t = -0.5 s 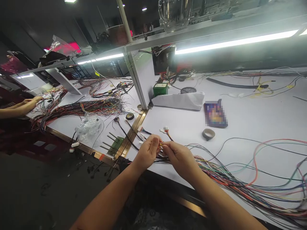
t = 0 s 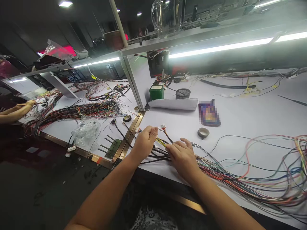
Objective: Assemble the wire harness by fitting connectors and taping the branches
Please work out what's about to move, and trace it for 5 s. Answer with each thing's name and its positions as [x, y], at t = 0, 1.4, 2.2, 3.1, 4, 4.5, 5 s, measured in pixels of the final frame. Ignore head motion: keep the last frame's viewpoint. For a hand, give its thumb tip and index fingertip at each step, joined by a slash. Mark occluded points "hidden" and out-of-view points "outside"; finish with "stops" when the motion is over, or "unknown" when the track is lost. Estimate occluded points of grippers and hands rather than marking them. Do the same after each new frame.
multicolored wire harness with connectors: [207, 167] [217, 168] [212, 171] [207, 169] [218, 170] [222, 171] [222, 171]
black tape roll: [203, 133] [203, 133] [179, 141] [179, 139] [180, 140] [180, 140] [178, 147]
left hand: [158, 130]/[157, 138] [178, 140]/[179, 141] [178, 139]/[180, 139] [176, 139]/[178, 137] [173, 140]/[176, 138] [171, 135]/[175, 138] [177, 139]/[178, 141]
right hand: [168, 148]/[166, 148] [174, 141]/[173, 148] [184, 142]/[181, 145] [178, 136]/[175, 133] [174, 144]/[173, 144] [181, 144]/[177, 136] [182, 154]/[177, 140]

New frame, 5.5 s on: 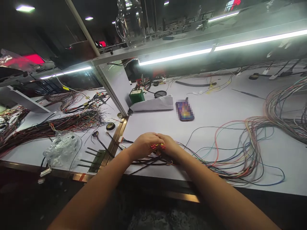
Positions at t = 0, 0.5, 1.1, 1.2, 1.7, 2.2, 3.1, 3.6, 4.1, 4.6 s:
multicolored wire harness with connectors: [199, 161] [197, 162] [200, 162] [200, 163] [202, 166] [203, 164] [204, 168] [206, 171] [199, 171] [193, 165]
black tape roll: [158, 149] [156, 153] [159, 148] [159, 148] [155, 155] [163, 150] [169, 154] [178, 144] [187, 133] [196, 123]
left hand: [162, 146]/[166, 148] [157, 147]/[161, 148] [159, 161]/[164, 159] [158, 163]/[166, 163] [159, 146]/[158, 151] [160, 162]/[164, 160] [155, 150]/[159, 152] [164, 156]/[163, 161] [161, 154]/[162, 158] [161, 158]/[160, 158]
right hand: [157, 147]/[152, 141] [162, 152]/[155, 144] [161, 146]/[159, 140] [159, 145]/[158, 142] [164, 158]/[158, 150] [167, 150]/[164, 145] [175, 158]/[165, 154] [171, 165]/[163, 159] [162, 182]/[164, 188] [170, 143]/[168, 144]

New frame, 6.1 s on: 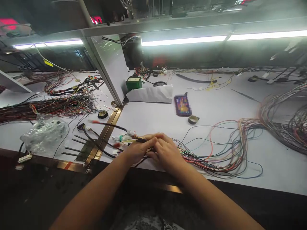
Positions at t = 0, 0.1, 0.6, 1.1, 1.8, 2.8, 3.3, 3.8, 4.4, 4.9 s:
multicolored wire harness with connectors: [191, 158] [193, 159] [192, 148] [188, 145] [189, 146] [191, 148] [182, 145] [188, 150] [175, 148] [177, 147]
left hand: [157, 140]/[164, 138] [149, 132]/[157, 145] [146, 140]/[147, 148] [166, 147]/[169, 141] [176, 155]/[172, 151] [168, 148]/[163, 146] [157, 143]/[153, 144] [152, 146]/[154, 134] [134, 137]/[134, 138] [135, 137]/[135, 139]
right hand: [148, 154]/[151, 144] [153, 157]/[154, 145] [212, 149]/[203, 139] [216, 145]/[212, 143] [179, 142]/[178, 142] [176, 143]/[171, 138] [199, 141]/[203, 144] [243, 147]/[231, 136] [205, 157]/[198, 153] [193, 155]/[191, 153]

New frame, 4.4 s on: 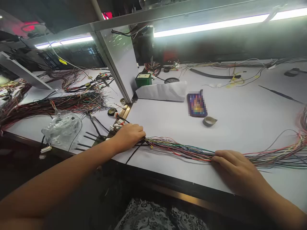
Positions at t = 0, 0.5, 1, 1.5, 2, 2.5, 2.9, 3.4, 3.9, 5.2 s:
right hand: [222, 164]/[213, 159] [207, 161]/[205, 158] [202, 161]/[197, 161] [184, 148]/[184, 150] [183, 148]/[188, 155] [215, 159]/[212, 158] [230, 159]/[224, 155] [232, 158]/[227, 159] [231, 162]/[233, 166] [217, 162]/[211, 145]

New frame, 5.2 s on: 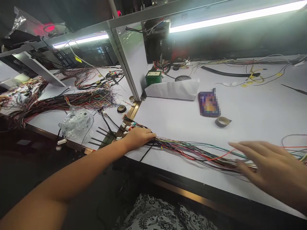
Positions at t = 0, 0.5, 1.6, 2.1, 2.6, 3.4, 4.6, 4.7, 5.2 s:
multicolored wire harness with connectors: [197, 153] [215, 163] [222, 158] [222, 158] [223, 157] [224, 163] [219, 155] [220, 157] [225, 145]
left hand: [153, 139]/[154, 137] [165, 141]/[168, 142] [166, 141]/[169, 138] [172, 140]/[170, 140] [176, 142]/[169, 142] [177, 155]/[168, 151] [169, 149]/[162, 148] [170, 151]/[161, 149] [181, 146]/[171, 144]
right hand: [233, 163]/[226, 146] [168, 149]/[164, 134] [183, 146]/[188, 151] [182, 143]/[188, 149] [181, 143]/[188, 147] [178, 152]/[184, 151] [192, 148]/[194, 151] [202, 150]/[206, 153] outside/[304, 147]

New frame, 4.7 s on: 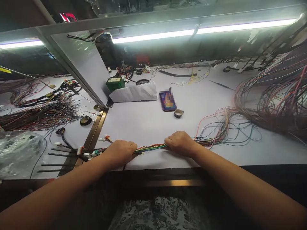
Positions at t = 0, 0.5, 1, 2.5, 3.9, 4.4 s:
multicolored wire harness with connectors: [177, 144] [182, 133] [186, 136] [177, 143] [179, 142] [174, 141]
black tape roll: [178, 113] [178, 113] [178, 113] [178, 113] [177, 114] [169, 119]
left hand: [139, 152]/[131, 153] [148, 144]/[141, 146] [148, 148]/[142, 145] [124, 149]/[132, 143] [141, 132]/[141, 135] [141, 132]/[141, 135]
right hand: [165, 142]/[170, 144] [229, 121]/[223, 120] [154, 141]/[148, 132] [142, 135]/[147, 141] [178, 113]/[179, 112] [168, 122]/[169, 121]

